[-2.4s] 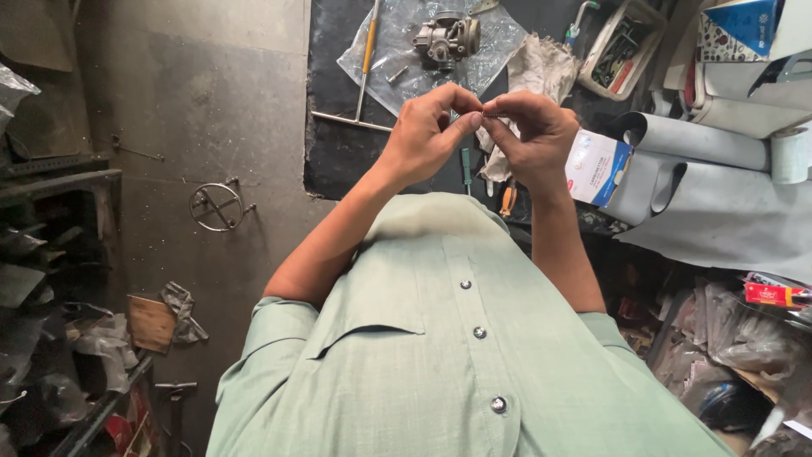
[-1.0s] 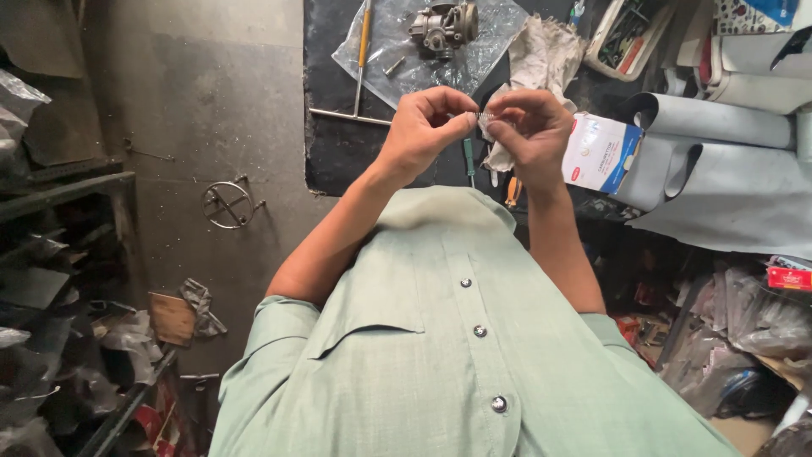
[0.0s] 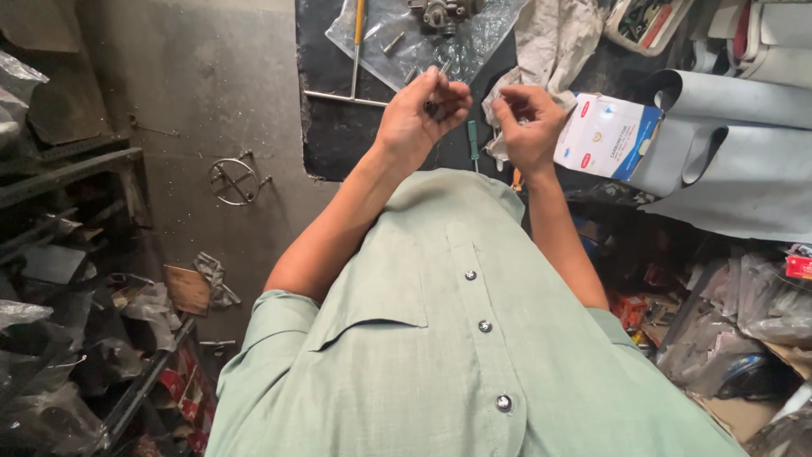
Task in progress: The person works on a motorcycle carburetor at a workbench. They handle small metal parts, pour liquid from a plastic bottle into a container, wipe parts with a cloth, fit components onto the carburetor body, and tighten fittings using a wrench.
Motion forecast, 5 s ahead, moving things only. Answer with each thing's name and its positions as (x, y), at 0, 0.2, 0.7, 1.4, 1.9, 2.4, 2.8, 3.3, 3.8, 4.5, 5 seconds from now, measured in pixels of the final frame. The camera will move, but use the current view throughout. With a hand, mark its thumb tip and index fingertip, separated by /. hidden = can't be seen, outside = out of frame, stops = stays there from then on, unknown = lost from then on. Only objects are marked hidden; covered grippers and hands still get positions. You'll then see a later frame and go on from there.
dirty off-white cloth: (552, 51) (552, 51) (552, 51) (552, 51) (552, 51) (529, 69) (551, 103) (493, 138) (553, 107) (511, 153) (523, 151)
small black fitting with metal hex nut: (433, 110) (442, 102) (492, 131) (503, 172) (498, 163) (469, 132) (473, 125) (492, 136) (516, 150) hidden hidden
small coil spring: (444, 69) (441, 79) (432, 106) hidden hidden hidden hidden hidden hidden hidden hidden
left hand: (429, 71)/(441, 91) (432, 69)/(453, 82) (429, 105)/(432, 93) (493, 156)/(482, 171) (486, 151)/(477, 176) (453, 114)/(451, 155) (459, 103)/(448, 151) (506, 141)/(505, 132) (508, 145)/(489, 155) (521, 155)/(499, 161) (511, 142)/(503, 152)
right hand: (496, 101)/(505, 91) (450, 119)/(457, 104) (485, 135)/(492, 118) (482, 179)/(504, 160) (484, 187)/(505, 159) (519, 95)/(540, 89) (597, 90)/(599, 94) (529, 137)/(531, 134) (622, 58)/(614, 36) (545, 114)/(533, 142) (536, 137)/(535, 141)

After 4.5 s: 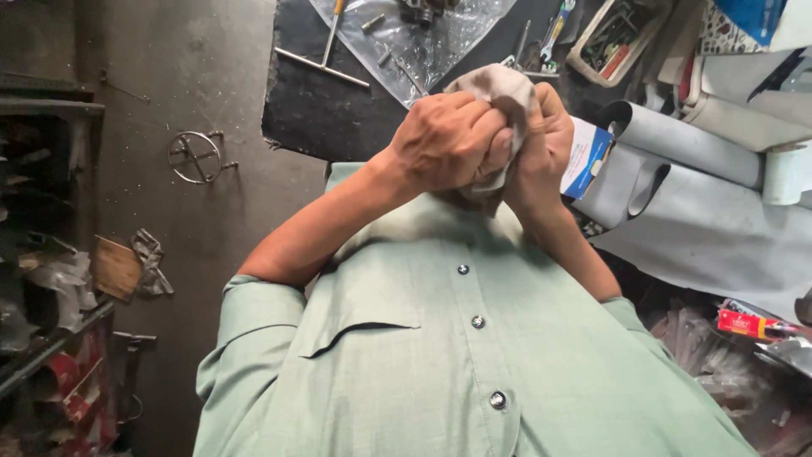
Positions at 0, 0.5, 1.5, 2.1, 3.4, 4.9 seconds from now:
dirty off-white cloth: (504, 108) (516, 107) (533, 95) (582, 139) (553, 146) (534, 100)
left hand: (508, 126)/(485, 134) (501, 112)/(490, 127) (507, 90)/(493, 130) (533, 113)/(551, 157) (548, 151)/(520, 155) (550, 166)/(528, 138)
right hand: (531, 100)/(517, 128) (521, 121)/(518, 127) (527, 119)/(526, 100) (616, 165)/(609, 128) (556, 146)/(548, 146) (528, 169)/(548, 153)

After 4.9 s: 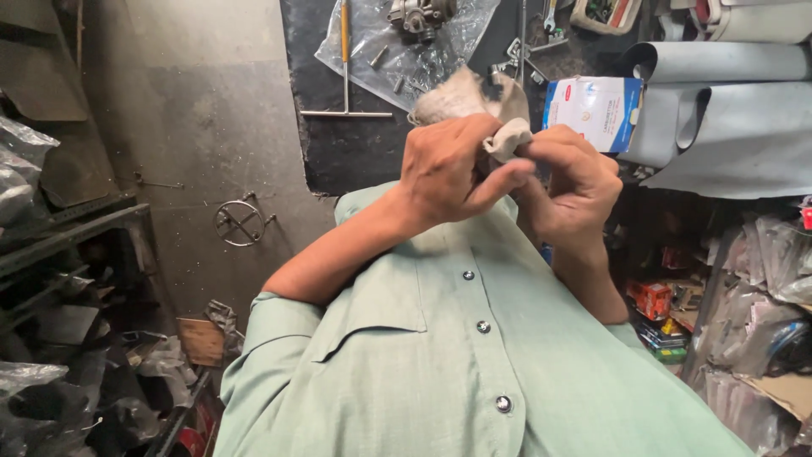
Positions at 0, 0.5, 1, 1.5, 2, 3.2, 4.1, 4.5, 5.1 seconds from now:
dirty off-white cloth: (482, 114) (485, 143) (476, 157) (471, 157) (470, 134) (500, 141) (492, 140) (492, 128) (545, 166)
small black fitting with metal hex nut: hidden (506, 148) (486, 140) (507, 140) (508, 157) (569, 135) (585, 144) (535, 91) (579, 102)
left hand: (528, 164)/(500, 140) (491, 117)/(488, 150) (466, 111)/(491, 135) (462, 112)/(488, 132) (495, 163)/(484, 151) (525, 157)/(520, 127) (522, 153)/(507, 163) (554, 127)/(523, 98) (471, 119)/(472, 94)
right hand: (511, 169)/(527, 148) (496, 151)/(507, 138) (480, 145)/(489, 131) (521, 141)/(511, 129) (505, 167)/(518, 146) (580, 137)/(576, 132) (607, 151)/(597, 132) (528, 100)/(530, 85) (584, 106)/(575, 89)

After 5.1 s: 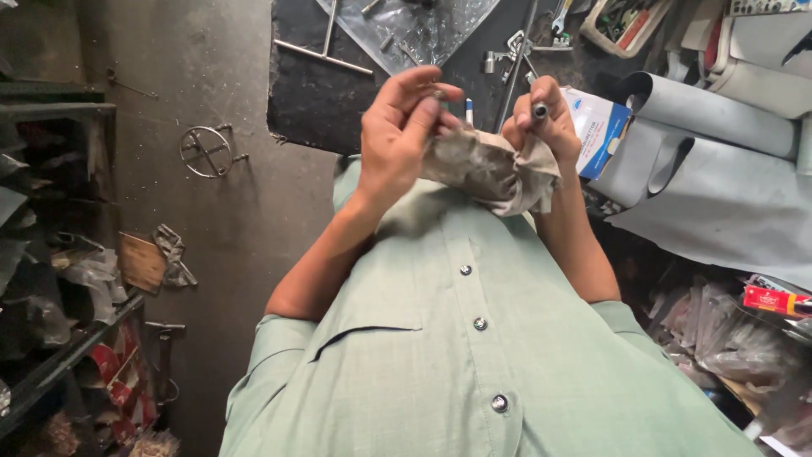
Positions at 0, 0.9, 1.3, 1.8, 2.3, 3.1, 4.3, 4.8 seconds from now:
metal carburetor: outside outside outside outside outside outside (411, 83) (463, 76)
dirty off-white cloth: (495, 169) (514, 179) (512, 147) (509, 199) (496, 118) (499, 103) stops
small black fitting with metal hex nut: (540, 113) (529, 151) (526, 153) (503, 174) (527, 63) (536, 58) (504, 158) (546, 162)
small coil spring: hidden (520, 154) (507, 157) (491, 179) hidden hidden hidden (533, 160)
left hand: (430, 99)/(437, 74) (514, 171)/(500, 156) (510, 170)/(503, 153) (500, 199)/(490, 144) (448, 86)/(422, 49) outside (371, 98)/(455, 79) (427, 175)/(459, 79)
right hand: (543, 118)/(539, 99) (539, 156)/(542, 131) (527, 154)/(534, 133) (498, 188)/(490, 173) (529, 65)/(527, 62) (530, 55)/(530, 51) (506, 159)/(505, 154) (543, 159)/(543, 151)

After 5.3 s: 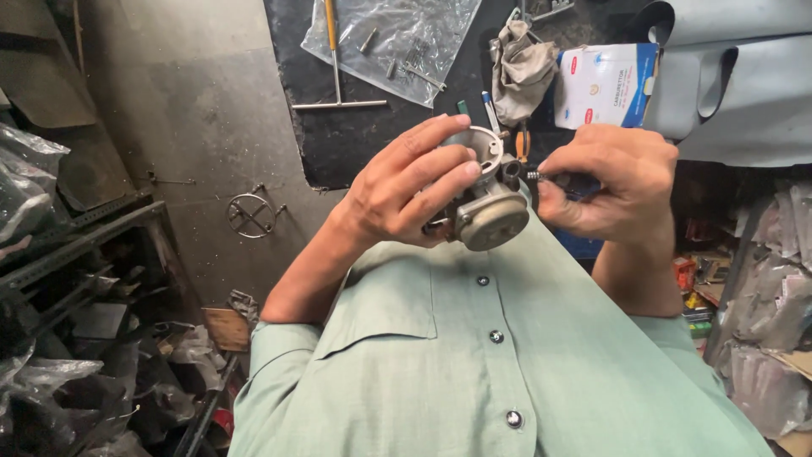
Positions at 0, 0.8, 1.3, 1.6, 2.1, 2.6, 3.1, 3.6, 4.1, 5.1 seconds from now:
metal carburetor: (483, 193) (486, 184) (486, 175) (473, 170) (464, 173) (536, 198) (564, 213) (571, 217) (582, 239) (543, 233)
small black fitting with metal hex nut: (566, 180) (544, 178) (529, 177) (532, 167) (542, 172) (568, 209) (583, 231) (587, 233) (589, 223) (602, 104)
left hand: (464, 198)/(471, 162) (469, 200)/(485, 168) (468, 192)/(491, 174) (474, 196)/(496, 196) (493, 216)/(514, 237) (503, 253)/(532, 291) (510, 271)/(535, 307) (510, 269)/(527, 298) (509, 293)/(497, 212) (460, 239)/(467, 22)
right hand: (539, 173)/(557, 159) (535, 188)/(524, 164) (541, 194)/(541, 170) (549, 187)/(546, 163) (584, 187)/(551, 167) (625, 247)/(587, 204) (636, 265)/(594, 233) (618, 248)/(597, 224) (595, 229)/(590, 201) (615, 129)/(580, 97)

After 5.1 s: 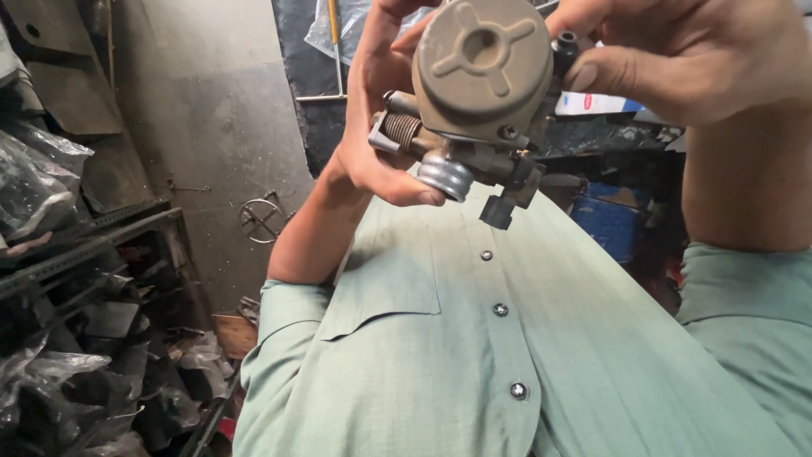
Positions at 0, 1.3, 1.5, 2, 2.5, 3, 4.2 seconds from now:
metal carburetor: (472, 104) (442, 119) (434, 124) (414, 125) (428, 132) (432, 142) (461, 160)
small black fitting with metal hex nut: (563, 53) (546, 76) (522, 74) (491, 113) (487, 147) (492, 166) (522, 187)
left hand: (435, 192)/outside (415, 214)/(391, 31) (413, 211)/(386, 42) (358, 176)/(413, 71) (351, 137)/(430, 102) (359, 125)/(452, 124) (396, 143)/(469, 134)
right hand: (578, 77)/(543, 47) (527, 122)/(538, 91) (509, 117)/(506, 87) (509, 121)/(477, 95) (501, 142)/(495, 126) (493, 152)/(495, 153) (546, 186)/(539, 175)

